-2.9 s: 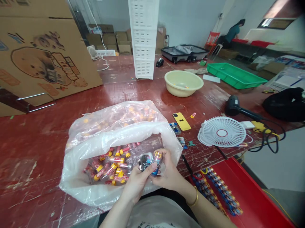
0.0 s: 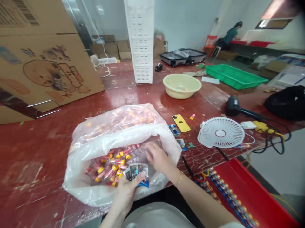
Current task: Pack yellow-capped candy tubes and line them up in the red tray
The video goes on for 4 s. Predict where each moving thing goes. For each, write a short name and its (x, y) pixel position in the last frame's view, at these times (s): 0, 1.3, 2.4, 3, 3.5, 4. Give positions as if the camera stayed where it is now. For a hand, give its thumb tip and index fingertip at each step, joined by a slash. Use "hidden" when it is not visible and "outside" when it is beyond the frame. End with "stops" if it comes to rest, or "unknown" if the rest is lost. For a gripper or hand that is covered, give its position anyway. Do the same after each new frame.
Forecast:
stack of blue printed label sleeves: (138, 174) (141, 167) (142, 168) (165, 174) (170, 173) (136, 171)
yellow-capped candy tube: hidden (145, 147) (151, 162) (211, 171) outside outside
left hand: (146, 171)/(144, 170) (153, 167)/(151, 169) (152, 165)/(155, 166) (175, 170)/(172, 166) (180, 174)/(174, 166) (147, 166)/(145, 166)
right hand: (149, 153)/(143, 149) (154, 151)/(154, 149) (151, 176)/(154, 158) (213, 171)/(216, 172) (271, 220)/(273, 223) (197, 170)/(197, 168)

